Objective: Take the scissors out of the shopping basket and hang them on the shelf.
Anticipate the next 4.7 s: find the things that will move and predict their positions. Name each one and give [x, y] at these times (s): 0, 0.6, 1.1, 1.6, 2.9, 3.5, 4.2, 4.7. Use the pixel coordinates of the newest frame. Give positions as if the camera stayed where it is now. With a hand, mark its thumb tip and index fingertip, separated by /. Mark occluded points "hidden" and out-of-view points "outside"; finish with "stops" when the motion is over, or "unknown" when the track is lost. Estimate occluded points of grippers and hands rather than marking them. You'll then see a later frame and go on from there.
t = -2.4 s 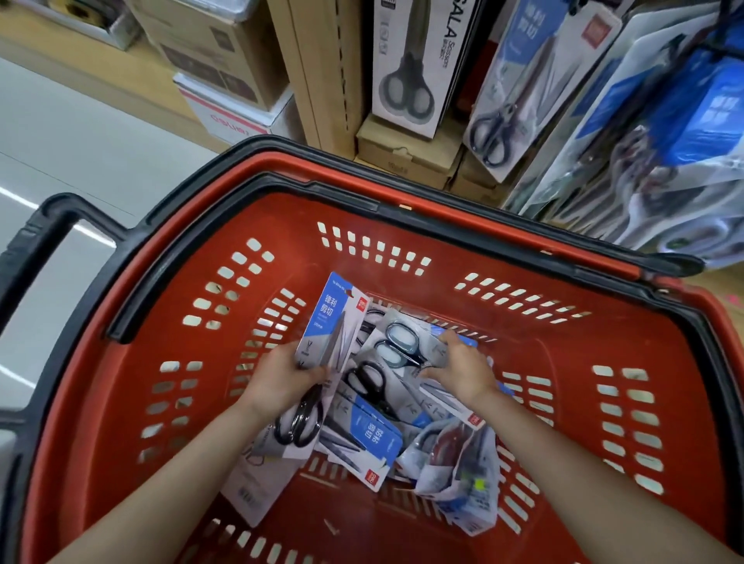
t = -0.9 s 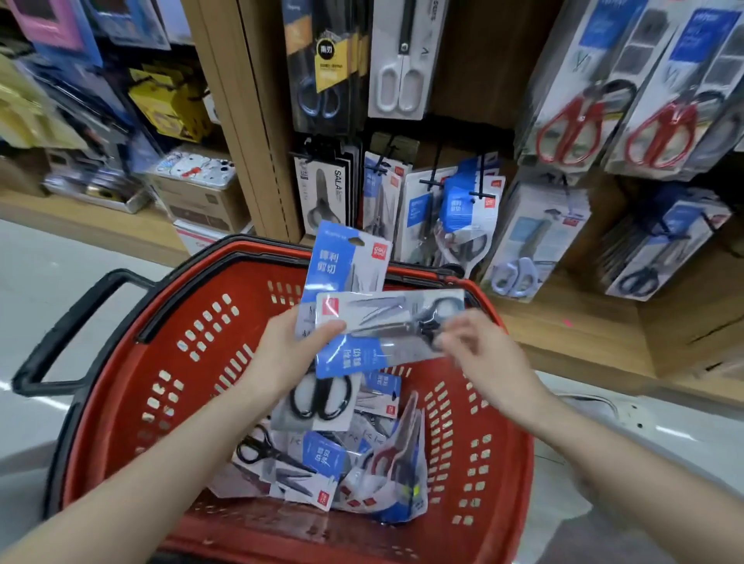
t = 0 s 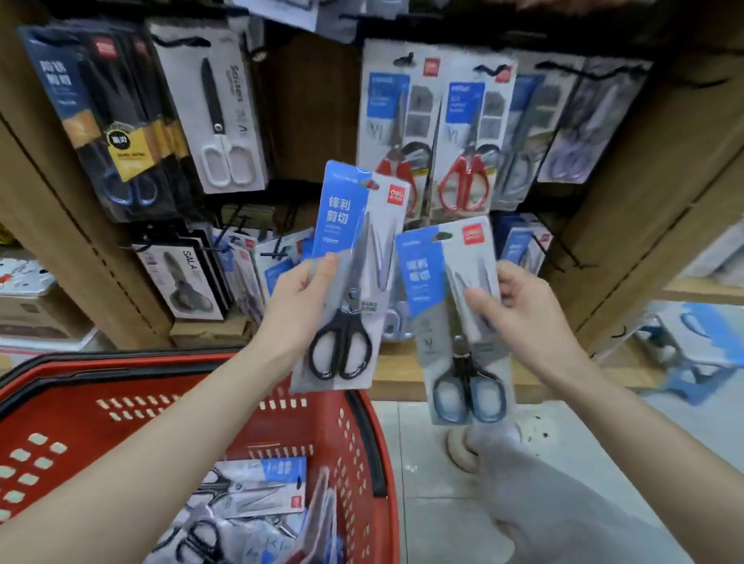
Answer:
black-handled scissors on blue-white card: [351, 279] [439, 304] [444, 312] [445, 315] [544, 329] [530, 282] [528, 277] [509, 294]
blue-handled scissors on blue-white card: [456, 323] [544, 334] [539, 303] [530, 278] [541, 265] [541, 265] hidden hidden
left hand: [333, 246]/[329, 289] [453, 275]/[434, 294] [450, 286]/[443, 309] [452, 291]/[458, 307] [507, 282]/[521, 246] [479, 294]/[500, 264] [454, 310]/[453, 301] [238, 428]/[234, 426]
right hand: [464, 291]/[460, 281] [564, 304]/[558, 310] [556, 276]/[553, 285] [545, 265]/[554, 273] [574, 288]/[566, 294] [547, 251]/[556, 260] [524, 307]/[524, 299] [335, 368]/[335, 355]

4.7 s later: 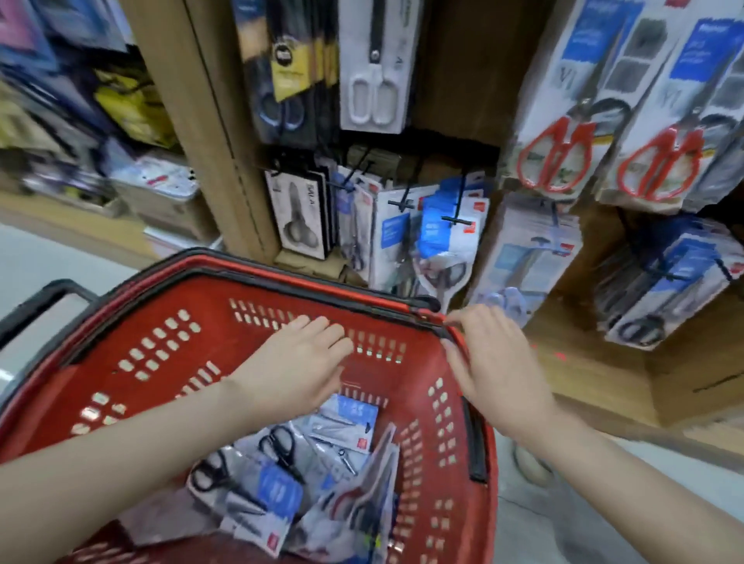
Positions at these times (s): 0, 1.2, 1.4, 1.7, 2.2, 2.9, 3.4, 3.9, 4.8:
black non-stick scissors on card: [244, 494] [242, 455] [235, 437] [245, 415] [245, 468] [170, 449] [181, 443] [175, 449] [243, 519]
red-handled scissors in clear pouch: [349, 498] [312, 475] [301, 420] [312, 378] [295, 423] [219, 396] [230, 398] [211, 409] [273, 455]
gray-handled scissors in clear pouch: hidden [323, 503] [323, 503] [323, 503] [323, 503] [323, 503] [328, 504] [308, 403] [318, 422]
left hand: [338, 370]/[332, 366] [253, 463]/[262, 461] [253, 412]/[263, 403] [238, 372]/[251, 364] [254, 372]/[277, 372] [235, 400]/[230, 384] [237, 402]/[233, 390] [222, 399]/[212, 400] [311, 432]/[307, 408]
right hand: [446, 340]/[447, 326] [331, 459]/[329, 460] [327, 401]/[327, 408] [342, 361]/[345, 373] [343, 388]/[336, 403] [316, 416]/[315, 408] [358, 520]/[348, 529] [332, 382]/[334, 389] [359, 397]/[351, 399]

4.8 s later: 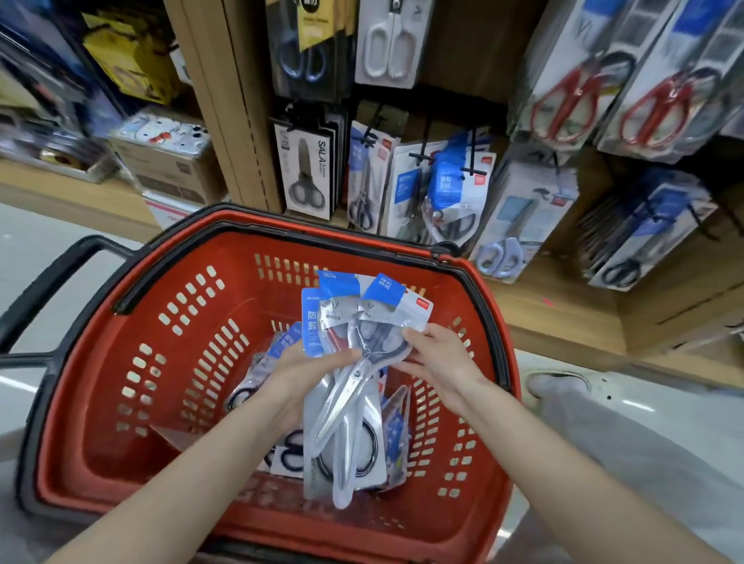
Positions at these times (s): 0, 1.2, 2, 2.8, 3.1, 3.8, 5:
black non-stick scissors on card: [331, 419] [347, 300] [334, 271] [339, 270] stops
red-handled scissors in clear pouch: [343, 372] [378, 265] [370, 246] stops
gray-handled scissors in clear pouch: [372, 349] [524, 219] [455, 204] [462, 213] [456, 212] [462, 210] [451, 198]
left hand: [369, 355]/[355, 341] [383, 268]/[375, 254] [371, 253]/[368, 238] [376, 253]/[373, 236] stops
right hand: [401, 329]/[391, 333] [524, 176]/[524, 184] [473, 177]/[468, 177] [478, 180]/[482, 180] [467, 176]/[473, 176] [473, 175]/[487, 168] [476, 204]/[445, 176]

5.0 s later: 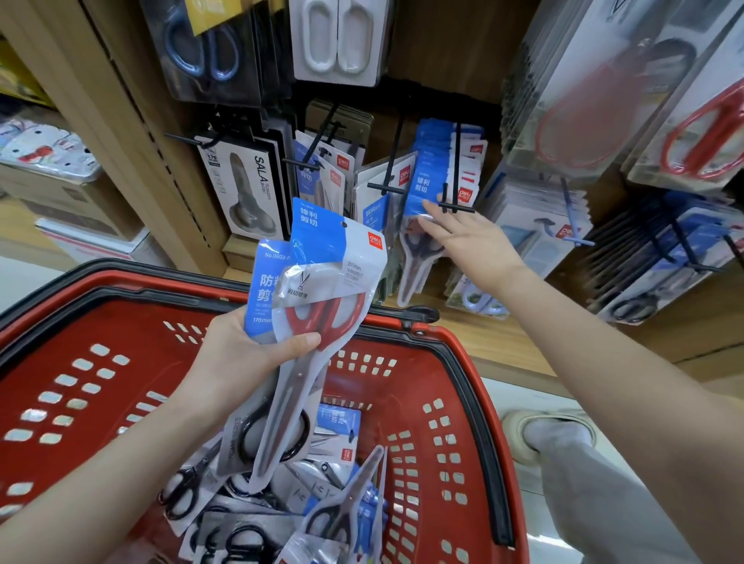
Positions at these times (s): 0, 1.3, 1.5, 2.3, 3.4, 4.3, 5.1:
black non-stick scissors on card: [265, 370] [301, 424] [313, 416] [297, 367] [306, 441] outside outside
red-handled scissors in clear pouch: [316, 329] [600, 191] [532, 226] [441, 241] [431, 236] stops
left hand: [317, 339]/[314, 315] [327, 341]/[328, 328] [339, 337]/[340, 324] [327, 332]/[328, 319] [331, 334]/[343, 318] outside [660, 295]/[707, 259]
right hand: [461, 240]/[420, 203] [725, 70]/[720, 67] [566, 170]/[569, 164] [456, 213]/[459, 206] [469, 232]/[476, 225] outside outside

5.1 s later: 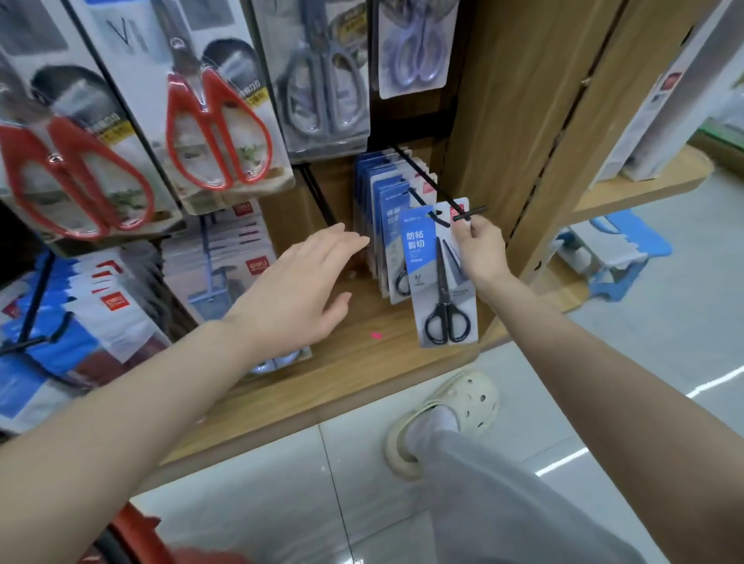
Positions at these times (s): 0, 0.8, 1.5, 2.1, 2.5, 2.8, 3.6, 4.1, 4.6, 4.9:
black non-stick scissors on card: [442, 274] [407, 248] [395, 246] stops
left hand: [348, 293]/[363, 236] [338, 312]/[347, 256] outside outside outside outside outside outside outside outside
right hand: [457, 221]/[458, 237] [422, 265]/[426, 257] outside outside outside outside outside outside outside [337, 189]/[302, 226]

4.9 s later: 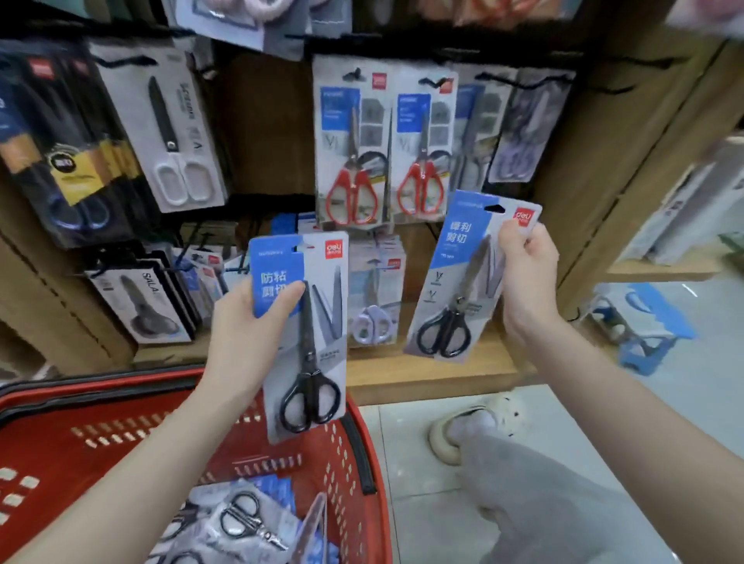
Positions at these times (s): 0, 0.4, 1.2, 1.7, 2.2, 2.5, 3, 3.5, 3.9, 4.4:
black non-stick scissors on card: [302, 335] [440, 275] [458, 294] [459, 309] [485, 301] [522, 317] [515, 299] [500, 280] [490, 277] [440, 285]
black-handled scissors on blue-white card: [471, 277] [524, 307] [509, 269] [514, 257] [514, 257] [514, 257] [514, 257] [514, 257] hidden hidden
left hand: [298, 277]/[302, 280] [417, 244]/[424, 241] [431, 288]/[440, 283] [433, 292]/[438, 292] [452, 289]/[460, 278] [469, 279]/[472, 258] [459, 283]/[471, 248] [453, 282]/[471, 251] [429, 298]/[438, 278] [240, 413]/[236, 413]
right hand: [510, 217]/[499, 226] [533, 282]/[523, 288] [511, 256]/[518, 257] [503, 282]/[501, 286] [471, 276]/[462, 270] [523, 281]/[516, 283] [524, 267]/[522, 272] [507, 252]/[515, 256] [502, 294]/[505, 286] [321, 339]/[323, 333]

